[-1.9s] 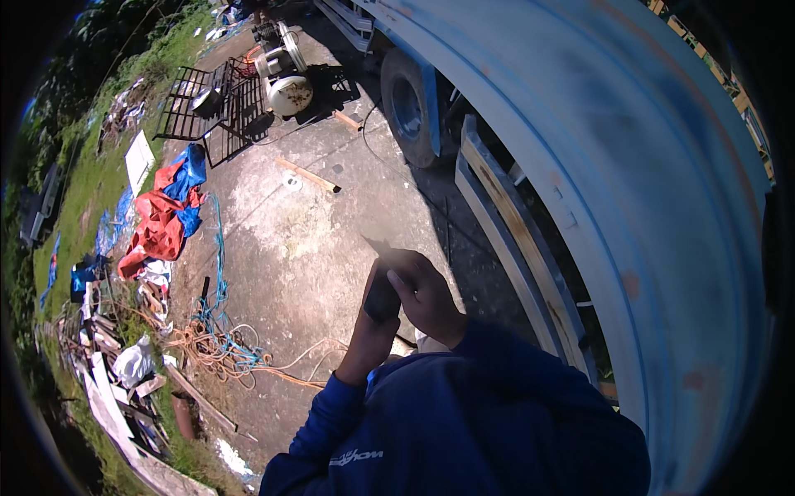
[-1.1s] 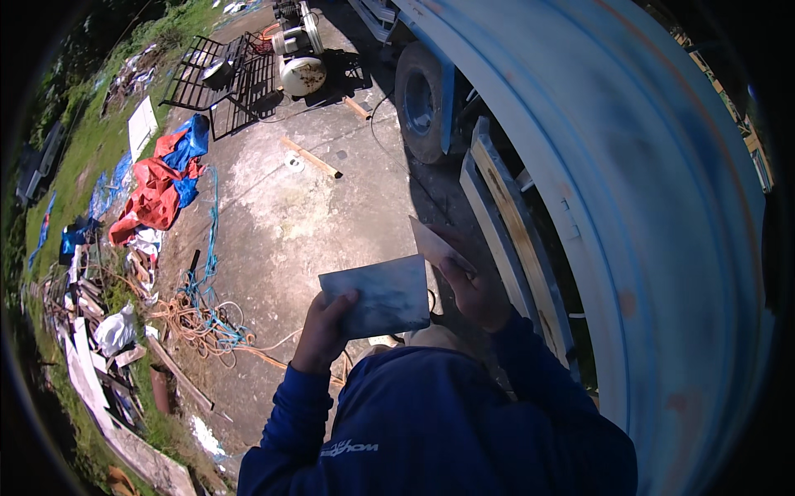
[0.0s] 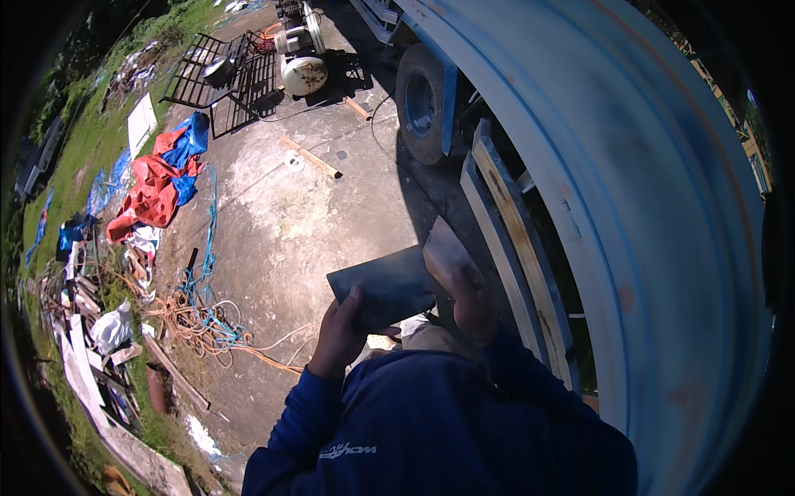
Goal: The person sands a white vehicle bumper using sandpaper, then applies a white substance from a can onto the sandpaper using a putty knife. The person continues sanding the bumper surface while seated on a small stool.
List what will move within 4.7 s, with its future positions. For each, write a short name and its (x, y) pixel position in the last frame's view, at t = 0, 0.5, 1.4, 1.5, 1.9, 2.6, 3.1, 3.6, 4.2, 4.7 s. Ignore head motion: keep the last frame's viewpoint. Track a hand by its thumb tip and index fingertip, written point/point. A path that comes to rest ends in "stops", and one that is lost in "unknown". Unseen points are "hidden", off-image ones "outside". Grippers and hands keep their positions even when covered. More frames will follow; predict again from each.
thin rectangular metal spreader sheet: (383, 289) (379, 288) (360, 265) (336, 276) (310, 295) (343, 244) (338, 192) (364, 156) (361, 153) (337, 169)
thin rectangular metal spreader sheet: (448, 255) (419, 279) (403, 309) (409, 303) (343, 292) (301, 270) (337, 238) (362, 193) (381, 138) (357, 148)
left hand: (356, 288)/(375, 281) (365, 314)/(375, 278) (357, 293)/(356, 274) (340, 292)/(342, 273) (300, 315)/(311, 291) (311, 294)/(317, 283) (354, 226)/(348, 205) (375, 190)/(374, 173) (381, 183)/(365, 129) (352, 198)/(338, 143)
right hand: (452, 273)/(446, 249) (435, 294)/(417, 265) (399, 289)/(400, 262) (412, 281)/(416, 254) (371, 297)/(358, 291) (350, 278)/(333, 301) (356, 258)/(327, 243) (375, 213)/(350, 182) (373, 152)/(366, 127) (343, 177)/(345, 157)

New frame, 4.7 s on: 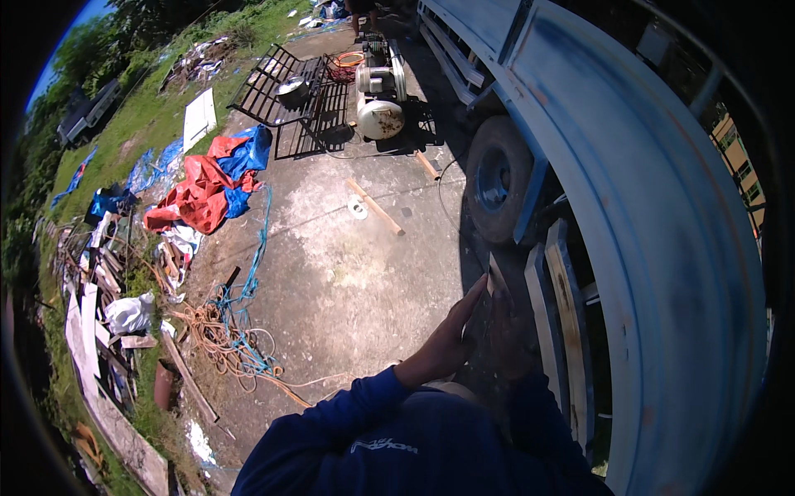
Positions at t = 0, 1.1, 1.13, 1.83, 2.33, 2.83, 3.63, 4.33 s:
thin rectangular metal spreader sheet: (477, 304) (465, 309) (465, 311) (462, 306) (469, 318) hidden hidden hidden
thin rectangular metal spreader sheet: (497, 285) (450, 350) (465, 328) (498, 305) (516, 292) hidden hidden hidden
left hand: (485, 334)/(483, 280) (458, 339)/(472, 304) (465, 339)/(476, 302) (460, 333)/(472, 284) (455, 322)/(457, 302) (464, 335)/(462, 291) (464, 343)/(460, 292) (460, 347)/(462, 289)
right hand: (479, 312)/(482, 289) (452, 354)/(452, 330) (461, 344)/(465, 319) (465, 332)/(470, 306) (511, 302)/(510, 294) (459, 354)/(458, 326) (459, 354)/(456, 328) (461, 345)/(454, 318)

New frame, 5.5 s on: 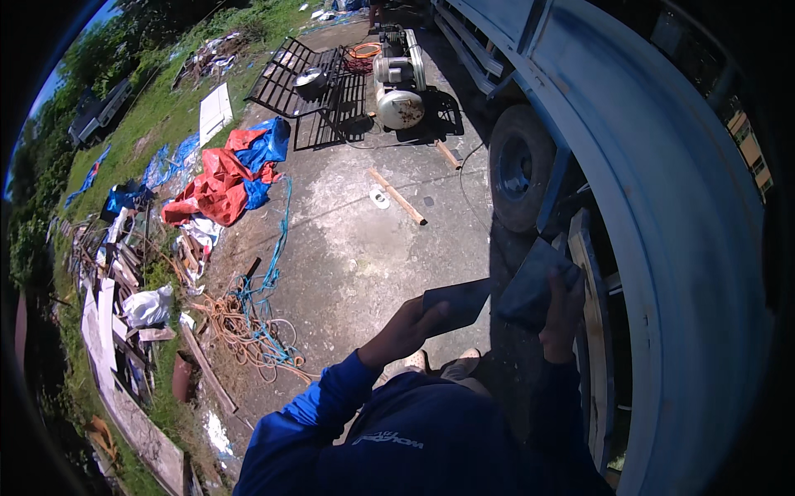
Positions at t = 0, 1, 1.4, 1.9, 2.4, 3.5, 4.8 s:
thin rectangular metal spreader sheet: (456, 305) (542, 363) (544, 435) (567, 477) outside outside outside
thin rectangular metal spreader sheet: (537, 285) (526, 324) (544, 400) (579, 458) outside outside hidden
left hand: (449, 308)/(459, 306) (508, 346)/(509, 352) (556, 352)/(544, 364) (578, 459)/(575, 461) outside outside outside
right hand: (550, 273)/(566, 258) (563, 338)/(556, 333) (568, 419)/(559, 414) (581, 484)/(578, 470) outside outside unknown

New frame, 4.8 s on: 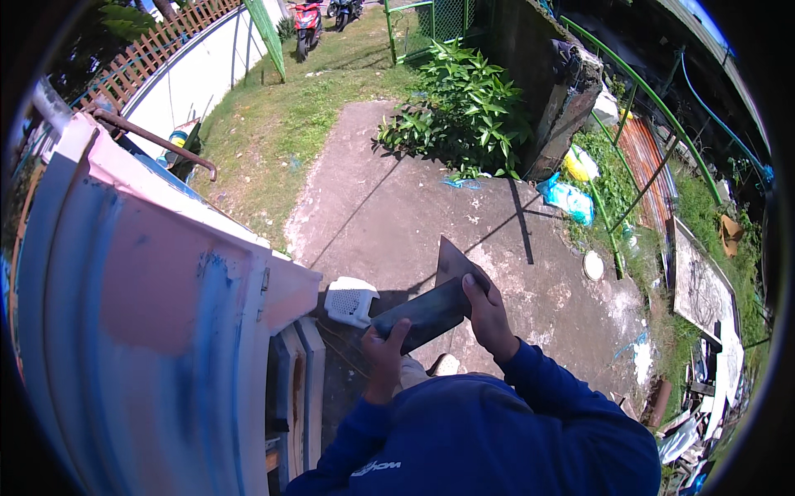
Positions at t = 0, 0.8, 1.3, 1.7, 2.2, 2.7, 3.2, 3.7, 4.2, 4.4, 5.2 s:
thin rectangular metal spreader sheet: (422, 315) (429, 303) (417, 329) (440, 303) (423, 198) (381, 167) (359, 108) (278, 99) (283, 117) (276, 119) (255, 129)
thin rectangular metal spreader sheet: (453, 264) (425, 349) (461, 310) (484, 241) (454, 240) (406, 158) (383, 102) (293, 89) (297, 107) (291, 108) (258, 129)
left hand: (408, 317)/(399, 295) (441, 339)/(429, 305) (394, 328)/(400, 317) (430, 310)/(430, 303) (417, 218)/(417, 207) (379, 180)/(381, 190) (359, 201)/(354, 203) (353, 70)/(335, 62) (336, 35)/(330, 34) (315, 65)/(310, 68) (250, 129)/(251, 135)
right hand: (460, 283)/(450, 268) (437, 347)/(421, 324) (472, 329)/(464, 305) (487, 224)/(496, 205) (454, 196)/(450, 198) (398, 149)/(401, 156) (371, 92)/(369, 98) (282, 90)/(281, 92) (286, 109)/(284, 112) (281, 105)/(280, 110) (252, 125)/(254, 131)

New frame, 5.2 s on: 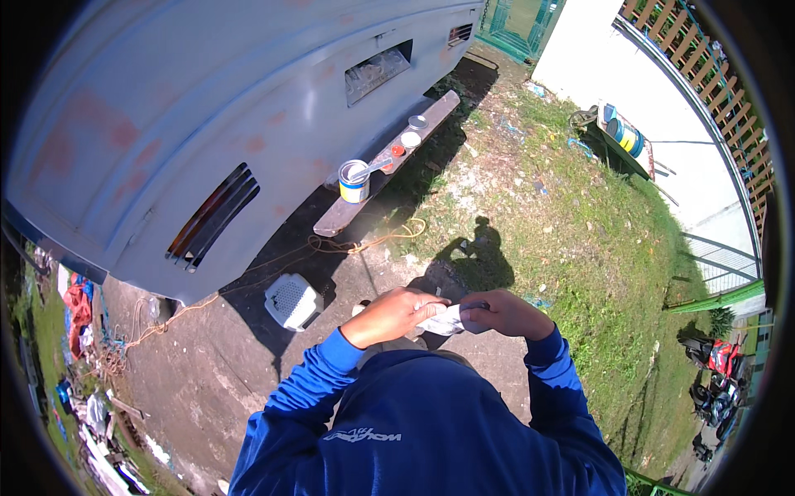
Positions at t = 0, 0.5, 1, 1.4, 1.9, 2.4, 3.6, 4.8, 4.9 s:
thin rectangular metal spreader sheet: (447, 316) (401, 217) (333, 238) (316, 218) (373, 187) (310, 227) (318, 191) (327, 165) (328, 164)
thin rectangular metal spreader sheet: (441, 324) (371, 258) (341, 258) (306, 242) (369, 197) (336, 238) (341, 198) (352, 175) (353, 174)
long narrow metal putty knife: (371, 169) (371, 169) (371, 169) (371, 169) (366, 172) (364, 162) (376, 164) (370, 146) (365, 143)
left hand: (437, 309)/(441, 302) (361, 270)/(360, 258) (337, 247)/(343, 251) (302, 236)/(308, 241) (368, 200)/(362, 201) (329, 238)/(334, 248) (328, 199)/(339, 207) (336, 181)/(343, 173) (337, 180)/(344, 172)
right hand: (467, 312)/(461, 308) (423, 211)/(414, 206) (338, 223)/(331, 214) (440, 224)/(446, 221) (378, 176)/(377, 166) (377, 157)/(376, 156) (395, 163)/(390, 162) (400, 132)/(384, 134) (396, 129)/(380, 134)

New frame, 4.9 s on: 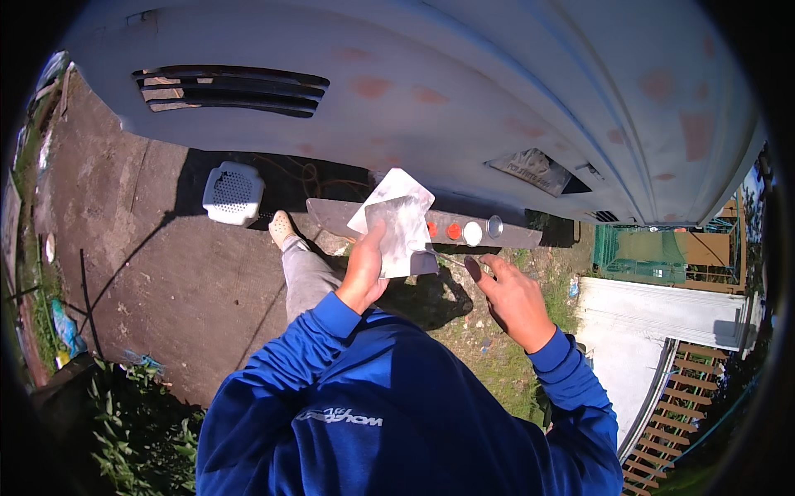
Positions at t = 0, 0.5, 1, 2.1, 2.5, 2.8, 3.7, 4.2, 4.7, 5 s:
thin rectangular metal spreader sheet: (396, 192) (403, 204) (389, 203) (306, 196) (336, 196) (355, 196) (515, 249) (466, 251) (462, 246) (461, 245)
thin rectangular metal spreader sheet: (400, 237) (397, 250) (381, 247) (315, 250) (340, 252) (350, 253) (338, 278) (340, 321) (346, 321) (347, 321)
long narrow metal putty knife: (452, 257) (452, 263) (436, 268) (440, 229) (404, 228) (409, 236) (416, 242) stops
left hand: (381, 221)/(397, 218) (381, 231)/(395, 228) (364, 234)/(382, 233) (297, 242)/(303, 224) (320, 241)/(322, 224) (338, 237)/(340, 225) (316, 270)/(323, 261) (316, 326)/(319, 315) (327, 328)/(325, 317) (328, 329)/(326, 318)
right hand: (488, 284)/(473, 266) (496, 288)/(477, 268) (476, 295)/(463, 275) (458, 255)/(453, 244) (412, 242)/(410, 235) (423, 243)/(426, 230) (525, 256)/(521, 245) (468, 244)/(473, 234) (469, 235)/(471, 224) (466, 234)/(470, 223)

